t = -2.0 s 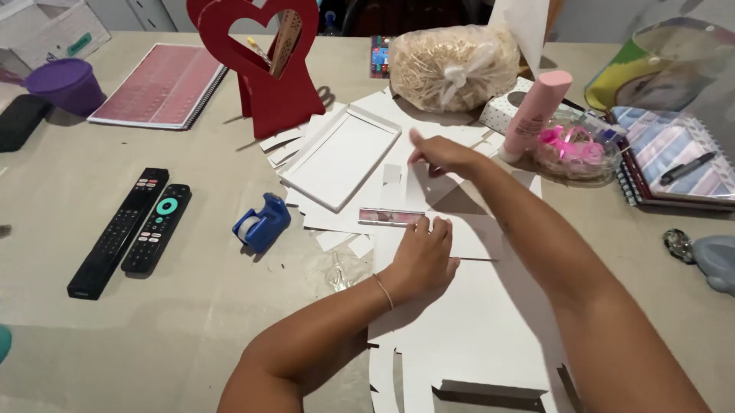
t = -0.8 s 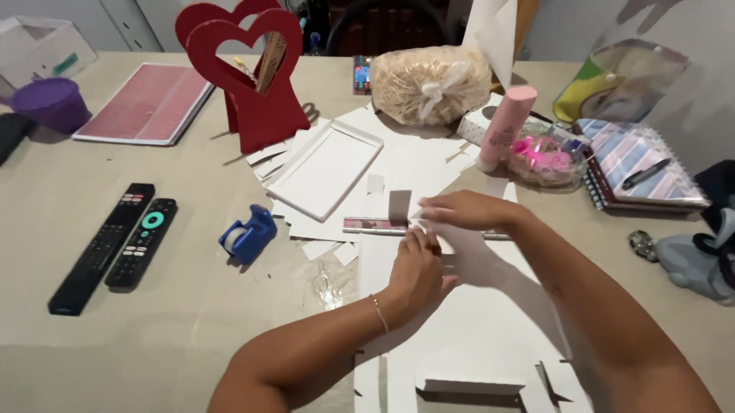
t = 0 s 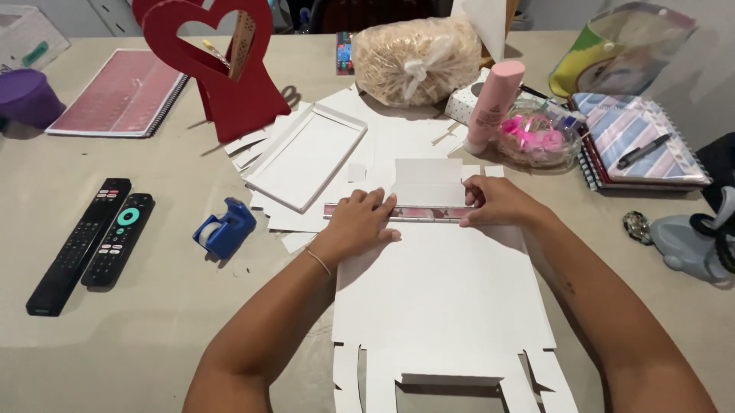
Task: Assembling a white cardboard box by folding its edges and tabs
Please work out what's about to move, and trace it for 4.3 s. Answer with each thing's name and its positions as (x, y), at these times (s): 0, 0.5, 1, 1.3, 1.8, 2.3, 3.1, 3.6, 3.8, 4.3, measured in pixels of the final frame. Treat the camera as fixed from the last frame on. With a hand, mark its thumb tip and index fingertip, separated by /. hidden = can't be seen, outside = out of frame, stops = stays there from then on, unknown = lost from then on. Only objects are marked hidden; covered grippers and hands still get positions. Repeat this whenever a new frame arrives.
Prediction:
white cardboard box blank: (439, 293) (441, 290) (443, 290) (444, 291) (443, 293) (444, 292) (443, 292) (440, 290) (443, 291) (450, 305)
pink patterned ruler: (420, 213) (426, 203) (431, 199) (431, 197) (429, 198) (430, 197) (428, 195) (420, 199) (421, 201) (441, 202)
left hand: (401, 233)/(394, 199) (396, 216)/(397, 181) (398, 194)/(396, 186) (398, 192)/(398, 185) (397, 193)/(400, 185) (398, 193)/(415, 184) (398, 201)/(422, 188) (425, 180)/(425, 187) (429, 190)/(424, 192) (437, 186)/(432, 196)
right hand: (463, 226)/(463, 190) (469, 216)/(466, 182) (464, 200)/(464, 185) (462, 198)/(462, 180) (460, 196)/(465, 188) (460, 197)/(449, 189) (462, 195)/(446, 183) (471, 197)/(444, 185) (466, 197)/(443, 185) (488, 203)/(475, 172)

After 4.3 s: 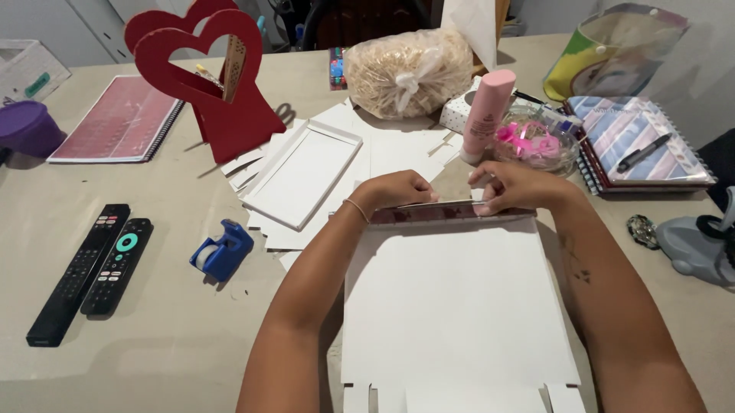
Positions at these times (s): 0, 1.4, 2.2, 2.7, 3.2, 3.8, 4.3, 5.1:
pink patterned ruler: (436, 213) (428, 234) (430, 241) (431, 246) (429, 245) (427, 245) (428, 248) (432, 238)
left hand: (431, 198)/(427, 208) (430, 212)/(426, 212) (410, 218)/(409, 214) (408, 223)/(410, 220) (407, 223)/(407, 220) (430, 223)/(430, 216) (410, 253)/(417, 226) (410, 205)/(414, 202)
right hand: (483, 213)/(470, 182) (440, 211)/(439, 209) (450, 215)/(453, 216) (459, 218)/(461, 219) (465, 216)/(466, 219) (447, 217)/(448, 217) (494, 243)/(487, 231) (477, 246)/(484, 230)

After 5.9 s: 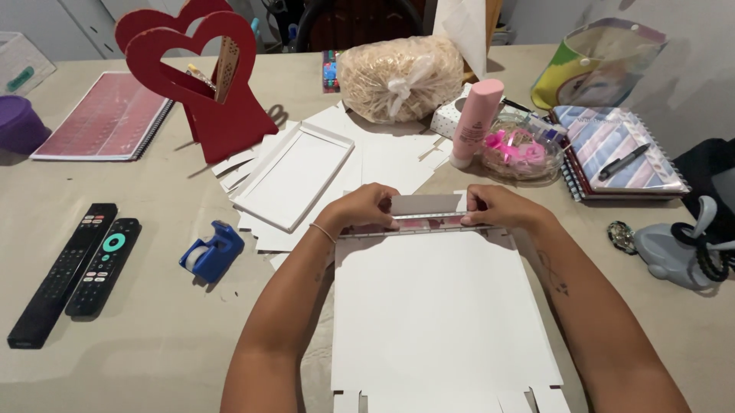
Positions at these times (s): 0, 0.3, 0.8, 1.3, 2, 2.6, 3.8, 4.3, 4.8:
left hand: (396, 228)/(404, 212) (399, 204)/(401, 202) (386, 200)/(388, 193) (386, 203)/(394, 197) (394, 215)/(403, 193) (385, 223)/(397, 198) stops
right hand: (463, 224)/(471, 213) (467, 221)/(472, 211) (448, 219)/(447, 200) (456, 218)/(450, 206) (450, 218)/(445, 197) (453, 226)/(449, 205) (456, 224)/(452, 209) (458, 222)/(454, 210) (457, 218)/(457, 211)

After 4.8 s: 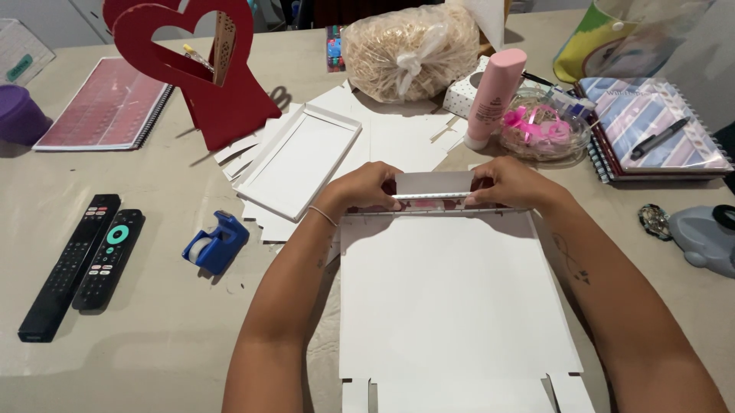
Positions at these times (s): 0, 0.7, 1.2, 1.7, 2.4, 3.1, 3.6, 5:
left hand: (396, 209)/(408, 188) (402, 203)/(409, 191) (402, 203)/(410, 190) (399, 211)/(410, 189) (399, 207)/(409, 191) (398, 211)/(417, 201) (400, 210)/(415, 200) (410, 212)/(411, 212)
right hand: (470, 203)/(469, 195) (470, 199)/(470, 196) (464, 203)/(453, 195) (465, 201)/(456, 193) (466, 199)/(462, 197) (462, 199)/(444, 193) (459, 202)/(444, 191) (444, 214)/(441, 212)

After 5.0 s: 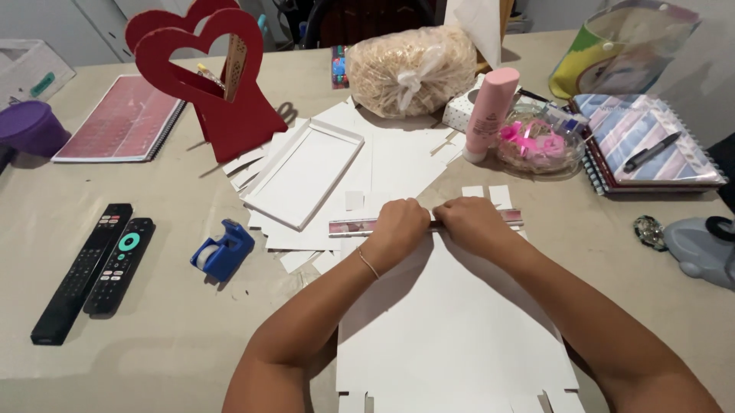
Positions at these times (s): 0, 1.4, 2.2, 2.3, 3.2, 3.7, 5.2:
pink patterned ruler: (426, 223) (423, 222) (424, 223) (424, 222) (422, 218) (424, 214) (421, 199)
left hand: (410, 224)/(411, 224) (425, 241)/(419, 216) (424, 241)/(395, 222) (422, 241)/(392, 222) (392, 195)/(401, 182) (400, 213)/(400, 183) (396, 197)/(401, 189)
right hand: (444, 226)/(441, 224) (443, 237)/(452, 226) (441, 232)/(456, 221) (441, 234)/(460, 221) (450, 195)/(450, 182) (461, 217)/(463, 203) (453, 197)/(450, 184)

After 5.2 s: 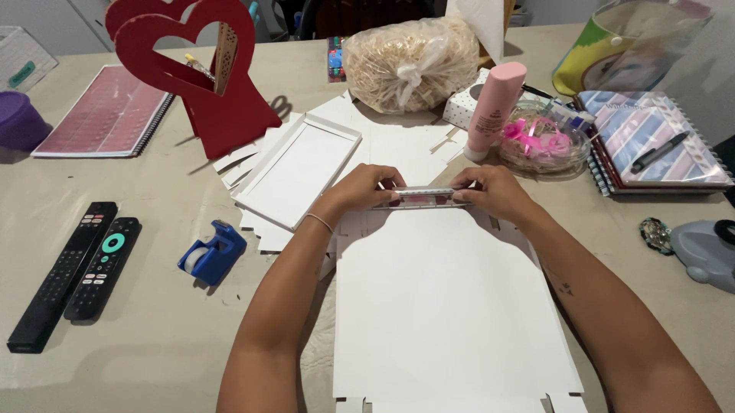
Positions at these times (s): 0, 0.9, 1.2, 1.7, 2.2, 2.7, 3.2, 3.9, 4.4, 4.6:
white cardboard box blank: (446, 320) (445, 318) (445, 317) (448, 315) (447, 314) (447, 318) (468, 307) (465, 305) (437, 282) (437, 286)
pink patterned ruler: (421, 198) (420, 198) (423, 200) (427, 201) (424, 201) (426, 203) (503, 198) (621, 256) (619, 268) (619, 268)
left hand: (396, 196)/(401, 188) (410, 201)/(417, 193) (413, 199)/(418, 194) (422, 194)/(422, 192) (419, 196)/(419, 194) (406, 200)/(409, 195) (371, 140)/(378, 156) (431, 190)/(434, 188) (392, 180)/(398, 180) (404, 186)/(406, 184)
right hand: (455, 196)/(452, 183) (450, 197)/(444, 185) (448, 197)/(443, 187) (453, 200)/(448, 190) (432, 195)/(429, 193) (449, 201)/(449, 197) (574, 193)/(574, 203) (668, 293)/(704, 276) (423, 185)/(422, 179) (421, 188)/(419, 181)

